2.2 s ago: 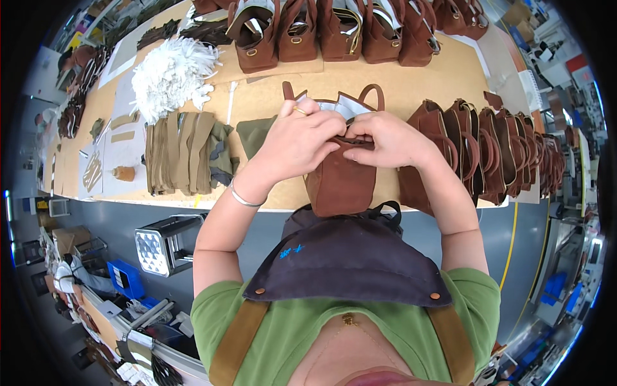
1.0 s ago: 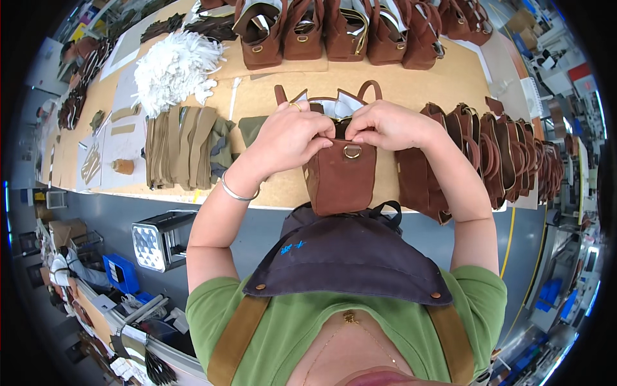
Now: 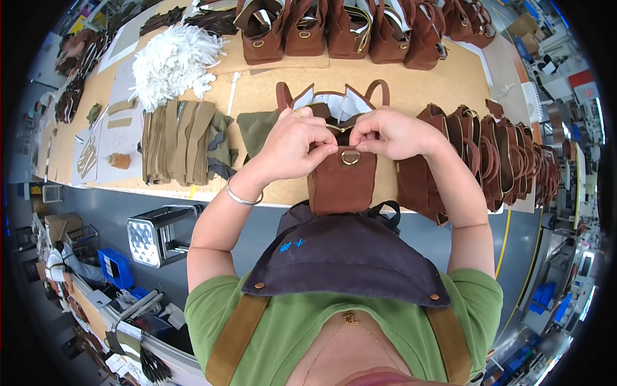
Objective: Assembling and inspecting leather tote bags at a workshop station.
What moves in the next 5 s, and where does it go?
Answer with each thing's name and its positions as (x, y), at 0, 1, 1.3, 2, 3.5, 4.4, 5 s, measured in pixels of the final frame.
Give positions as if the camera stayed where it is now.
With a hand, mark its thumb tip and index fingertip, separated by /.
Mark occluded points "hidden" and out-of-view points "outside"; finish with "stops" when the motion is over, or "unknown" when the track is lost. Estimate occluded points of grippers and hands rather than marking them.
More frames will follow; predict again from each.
brown leather tote bag with dark lining: (341, 159) (331, 136) (337, 137) (346, 129) (338, 156) stops
left hand: (331, 153)/(330, 148) (299, 138)/(302, 110) (302, 136)/(301, 125) (343, 189)/(343, 179) (342, 149)/(336, 140) (348, 144)/(339, 142) (348, 143)/(339, 144)
right hand: (363, 148)/(356, 146) (372, 144)/(356, 139) (397, 137)/(389, 138) (348, 160)/(344, 158) (353, 123)/(351, 121) (357, 126)/(352, 127) (359, 132)/(353, 134)

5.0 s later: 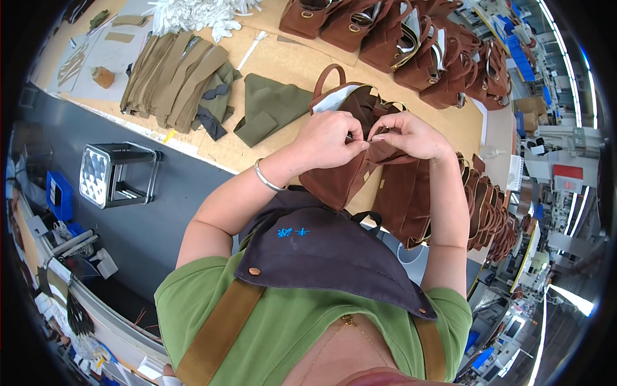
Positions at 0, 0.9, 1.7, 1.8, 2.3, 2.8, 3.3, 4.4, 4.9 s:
brown leather tote bag with dark lining: (348, 156) (350, 157) (348, 153) (347, 152) (358, 151) (354, 150) (354, 150) (350, 152) (354, 131)
left hand: (364, 147)/(354, 144) (366, 151)/(356, 147) (360, 140)/(356, 135) (359, 134)/(356, 128) (364, 144)/(362, 132) (363, 136)/(355, 133) (364, 133)/(355, 132) (359, 141)/(356, 138) (314, 135)/(318, 130)
right hand: (376, 141)/(369, 141) (375, 151)/(371, 146) (370, 143)/(368, 139) (367, 138)/(364, 133) (379, 123)/(372, 126) (376, 130)/(372, 128) (378, 128)/(373, 128) (372, 138)/(373, 134) (394, 152)/(395, 147)

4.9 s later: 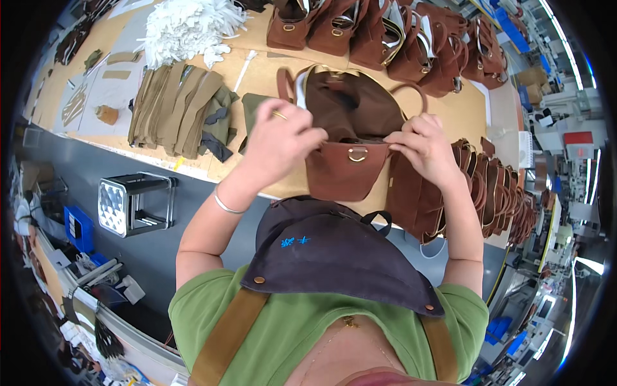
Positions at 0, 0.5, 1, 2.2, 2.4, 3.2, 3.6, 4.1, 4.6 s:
brown leather tote bag with dark lining: (349, 135) (349, 136) (347, 136) (356, 153) (358, 152) (360, 153) stops
left hand: (311, 145)/(314, 140) (339, 175)/(334, 165) (336, 158)/(338, 154) (348, 149)/(350, 138) (349, 149)/(348, 139) (353, 148)/(350, 139) (354, 148)/(350, 139) (356, 151)/(351, 138) (364, 141)/(359, 135)
right hand: (393, 149)/(392, 145) (384, 176)/(381, 166) (353, 175)/(357, 161) (365, 148)/(365, 145) (367, 152)/(365, 149) (374, 154)/(367, 152) (372, 157)/(367, 155) (369, 163)/(369, 163) (374, 149)/(374, 152)

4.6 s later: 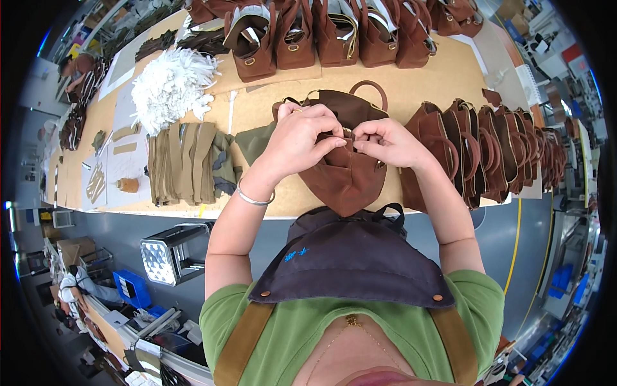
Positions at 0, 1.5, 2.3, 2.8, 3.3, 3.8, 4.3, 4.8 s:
right hand: (355, 147)/(357, 150) (356, 150)/(357, 149) (350, 161)/(358, 157) (359, 142)/(355, 148) stops

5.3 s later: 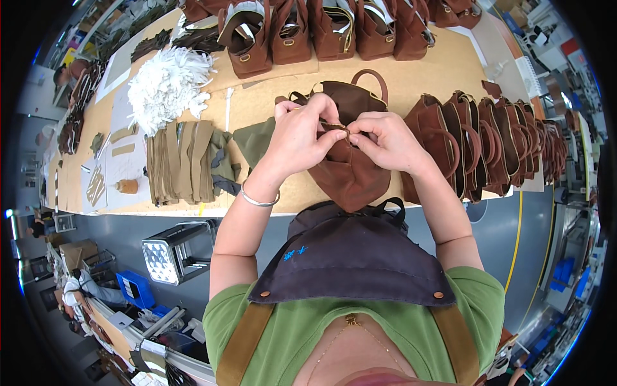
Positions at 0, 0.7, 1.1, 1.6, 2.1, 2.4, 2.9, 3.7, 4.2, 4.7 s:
brown leather tote bag with dark lining: (348, 149) (349, 152) (349, 152) (349, 151) (346, 149) (339, 162) (345, 159) (348, 159) (343, 158) (340, 161)
left hand: (342, 133)/(336, 131) (336, 134)/(334, 130) (334, 135)/(332, 132) (335, 137)/(332, 133) (332, 133)/(329, 132) (318, 133)/(319, 127) (338, 153)/(341, 143) (343, 148)/(337, 144) (338, 150)/(331, 148) (332, 147)/(331, 142)
right hand: (354, 140)/(351, 136) (347, 153)/(353, 146) (344, 151)/(348, 146) (339, 149)/(346, 149) (356, 155)/(367, 137) (353, 165)/(359, 140) (365, 156)/(359, 147) (375, 141)/(370, 138) (371, 145)/(367, 141) (367, 143)/(361, 140)

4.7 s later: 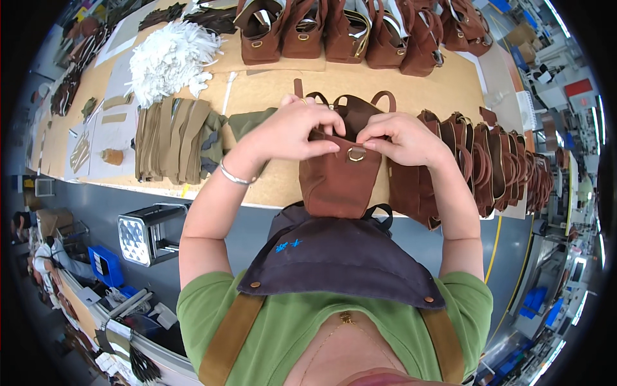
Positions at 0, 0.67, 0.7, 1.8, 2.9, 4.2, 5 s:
brown leather tote bag with dark lining: (339, 159) (336, 155) (336, 155) (368, 145) (470, 74) (490, 100) (490, 100)
brown leather tote bag with white interior: (422, 43) (422, 43) (422, 43) (422, 43) hidden (423, 34) (324, 129)
left hand: (333, 145)/(333, 140) (335, 138)/(338, 134) (336, 138)/(338, 133) (319, 161)/(309, 130) (349, 154)/(349, 131) (338, 178)/(339, 160) (290, 138)/(291, 128)
right hand: (368, 147)/(362, 142) (360, 155)/(361, 146) (358, 154)/(360, 145) (407, 157)/(430, 140) (499, 67)/(497, 55) (425, 30)/(432, 30) (390, 123)/(386, 120)

